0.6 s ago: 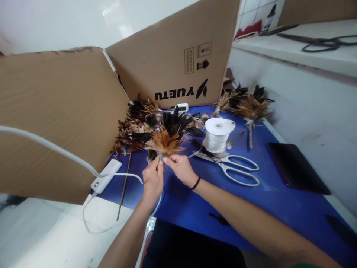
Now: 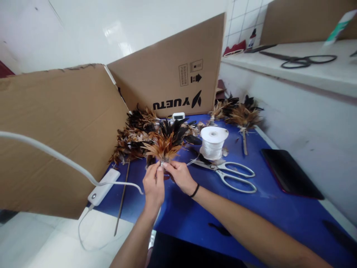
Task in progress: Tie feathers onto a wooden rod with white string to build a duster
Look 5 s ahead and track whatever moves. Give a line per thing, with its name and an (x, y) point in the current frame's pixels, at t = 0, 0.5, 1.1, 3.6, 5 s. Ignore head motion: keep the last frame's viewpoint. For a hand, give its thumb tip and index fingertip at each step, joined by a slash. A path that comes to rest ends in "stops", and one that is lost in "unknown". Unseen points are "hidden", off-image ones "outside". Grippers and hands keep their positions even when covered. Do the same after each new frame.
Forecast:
feather duster on wooden rod: (165, 150) (163, 152) (164, 154) (135, 150) (173, 147)
left hand: (161, 168)/(162, 162) (164, 164)/(167, 172) (161, 167)/(165, 177) (137, 164)/(142, 170) (173, 157)/(174, 163)
right hand: (163, 163)/(166, 172) (165, 167)/(170, 175) (164, 168)/(171, 175) (152, 157)/(150, 156) (183, 149)/(183, 148)

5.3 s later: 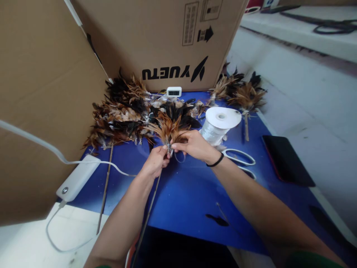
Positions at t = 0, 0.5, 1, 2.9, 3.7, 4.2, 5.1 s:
small brown feather tuft: hidden hidden hidden (123, 130) (174, 138) (175, 137) hidden
left hand: (170, 143)/(173, 152) (170, 145)/(173, 153) (170, 146)/(171, 152) (169, 149)/(171, 153) (175, 148)/(173, 156) (177, 149)/(174, 156) (172, 154)/(173, 154)
right hand: (170, 146)/(170, 145) (170, 147)/(170, 146) (172, 145)/(171, 142) (133, 140)/(131, 137) (169, 154)/(171, 156) (169, 151)/(174, 154) (169, 147)/(174, 149)

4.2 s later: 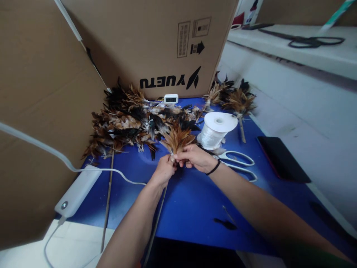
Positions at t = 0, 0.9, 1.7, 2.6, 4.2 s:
right hand: (173, 157)/(178, 159) (172, 153)/(177, 154) (176, 156)/(177, 157) (180, 161)/(179, 158) (177, 154)/(175, 160)

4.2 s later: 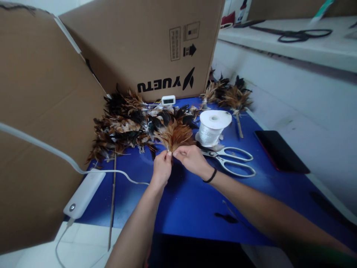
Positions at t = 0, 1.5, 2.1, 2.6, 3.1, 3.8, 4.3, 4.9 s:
feather duster on wooden rod: (172, 138) (172, 134) (173, 127) (168, 132) (167, 137) (169, 134) (168, 135) (168, 138)
right hand: (175, 153)/(175, 159) (165, 145)/(172, 155) (169, 141)/(172, 151) (165, 147)/(169, 159) (164, 154)/(174, 162) (165, 147)/(173, 157) (167, 150)/(171, 159) (167, 154)/(171, 158)

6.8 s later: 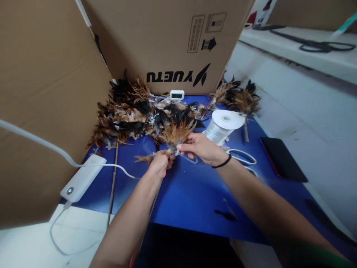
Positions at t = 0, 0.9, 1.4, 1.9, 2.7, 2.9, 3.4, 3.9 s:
slim tan feather tuft: (144, 158) (144, 158) (144, 158) (138, 155) (178, 137) (177, 138) (176, 138) hidden
right hand: (176, 146)/(180, 147) (176, 150)/(180, 154) (174, 142)/(171, 138) (148, 149)/(148, 153) (174, 145)/(180, 147) (174, 147)/(178, 149) stops

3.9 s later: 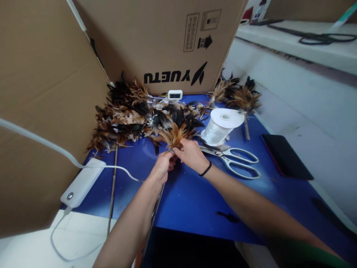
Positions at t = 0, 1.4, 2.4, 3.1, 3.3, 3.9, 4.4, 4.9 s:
feather duster on wooden rod: (174, 137) (176, 137) (173, 130) (177, 131) (178, 129) (179, 125) (174, 129) (174, 129)
left hand: (176, 154)/(175, 156) (175, 149)/(171, 155) (168, 152)/(163, 143) (169, 154)/(166, 142) (171, 154)/(168, 141) (174, 142)/(174, 144) (168, 146)/(170, 156) (166, 150)/(168, 151)
right hand: (174, 148)/(179, 151) (178, 153)/(180, 156) (173, 148)/(175, 154) (171, 143)/(171, 147) (172, 142)/(170, 144) (176, 139)/(179, 147) (169, 146)/(176, 155) (172, 147)/(171, 152)

